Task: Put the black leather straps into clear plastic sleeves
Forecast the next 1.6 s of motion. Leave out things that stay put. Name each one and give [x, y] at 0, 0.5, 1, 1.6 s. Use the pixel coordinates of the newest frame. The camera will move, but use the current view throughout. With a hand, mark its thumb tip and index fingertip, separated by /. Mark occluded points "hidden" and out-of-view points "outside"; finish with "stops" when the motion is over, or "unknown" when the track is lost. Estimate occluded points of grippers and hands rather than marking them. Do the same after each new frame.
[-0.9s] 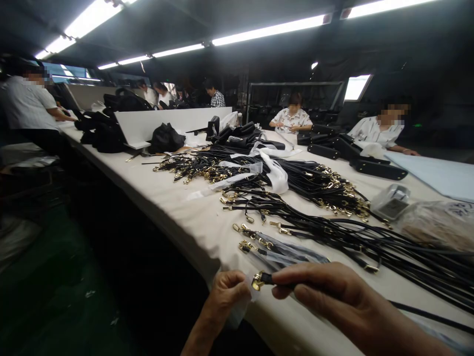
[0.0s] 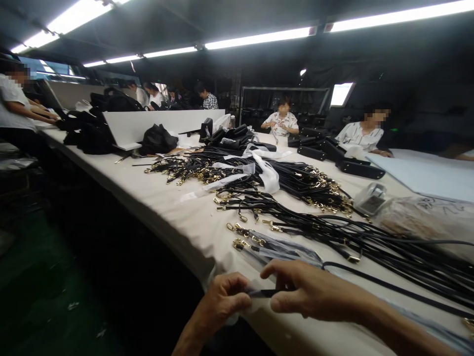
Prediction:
black leather strap with gold clasps: [363, 276] [378, 277] [388, 298] [372, 298]
clear plastic sleeve: [237, 309] [257, 307] [254, 302] [267, 307]
left hand: [252, 302]/[254, 297] [260, 319]/[271, 307] [261, 306]/[266, 297] [281, 316]/[284, 308]
right hand: [277, 305]/[266, 284] [295, 296]/[302, 306] [319, 312]/[317, 318] [306, 304]/[305, 313]

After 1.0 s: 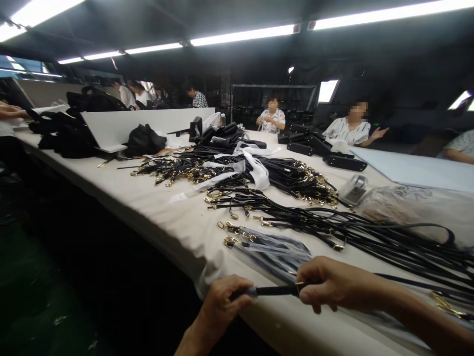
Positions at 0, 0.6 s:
black leather strap with gold clasps: [363, 279] [350, 281]
clear plastic sleeve: [243, 297] [255, 300]
left hand: [250, 301]/[255, 291] [269, 308]/[272, 299]
right hand: [302, 299]/[302, 305] [291, 293]/[290, 302]

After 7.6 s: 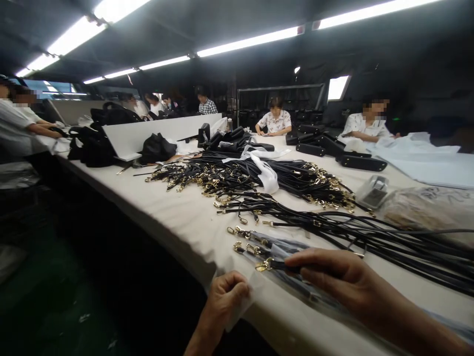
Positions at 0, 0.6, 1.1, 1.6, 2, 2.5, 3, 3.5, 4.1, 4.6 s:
black leather strap with gold clasps: [359, 259] [331, 253] [333, 255] [334, 255] [332, 259] [334, 256] [336, 252] [335, 249] [339, 255] [341, 269]
clear plastic sleeve: [241, 302] [238, 305] [242, 308] [243, 319] [242, 329] [236, 327] [244, 333] [242, 314] [237, 313] [248, 312]
left hand: [248, 283]/[247, 294] [235, 293]/[238, 298] [244, 296]/[245, 302] [249, 306]/[251, 309] [250, 314]/[254, 315] [249, 305]/[250, 310] [261, 311]/[262, 312] [251, 313]/[255, 300] [248, 305]/[251, 314] [254, 302]/[262, 305]
right hand: [297, 272]/[285, 270] [278, 293]/[267, 291] [275, 302]/[264, 301] [277, 299]/[268, 301] [275, 309]/[266, 314] [274, 319]/[266, 293] [286, 295]/[297, 310] [298, 285]/[306, 299] [290, 288]/[298, 302] [272, 298]/[277, 314]

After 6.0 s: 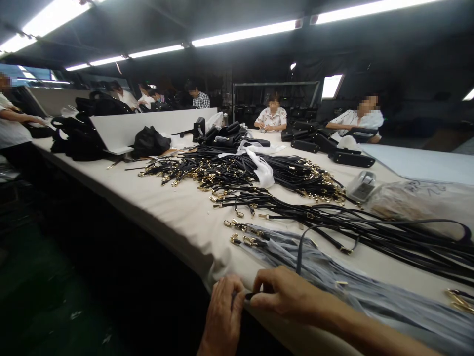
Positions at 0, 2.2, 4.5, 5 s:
black leather strap with gold clasps: [301, 247] [255, 209] hidden hidden
clear plastic sleeve: [237, 302] [145, 314] hidden hidden
left hand: [241, 292]/[242, 301] [142, 293]/[151, 291] [271, 200]/[270, 200] [261, 169]/[258, 169]
right hand: [259, 301]/[260, 301] [367, 5]/[382, 31] unknown

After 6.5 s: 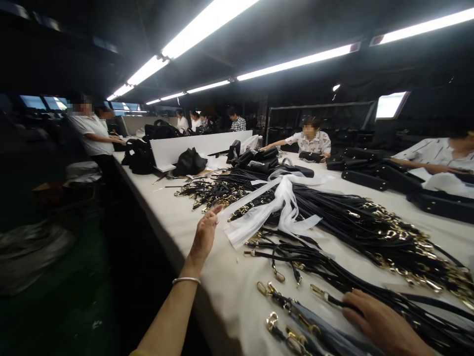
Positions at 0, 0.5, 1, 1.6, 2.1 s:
clear plastic sleeve: [248, 198] [221, 263] outside outside outside
black leather strap with gold clasps: [415, 331] [415, 331] [427, 351] outside outside

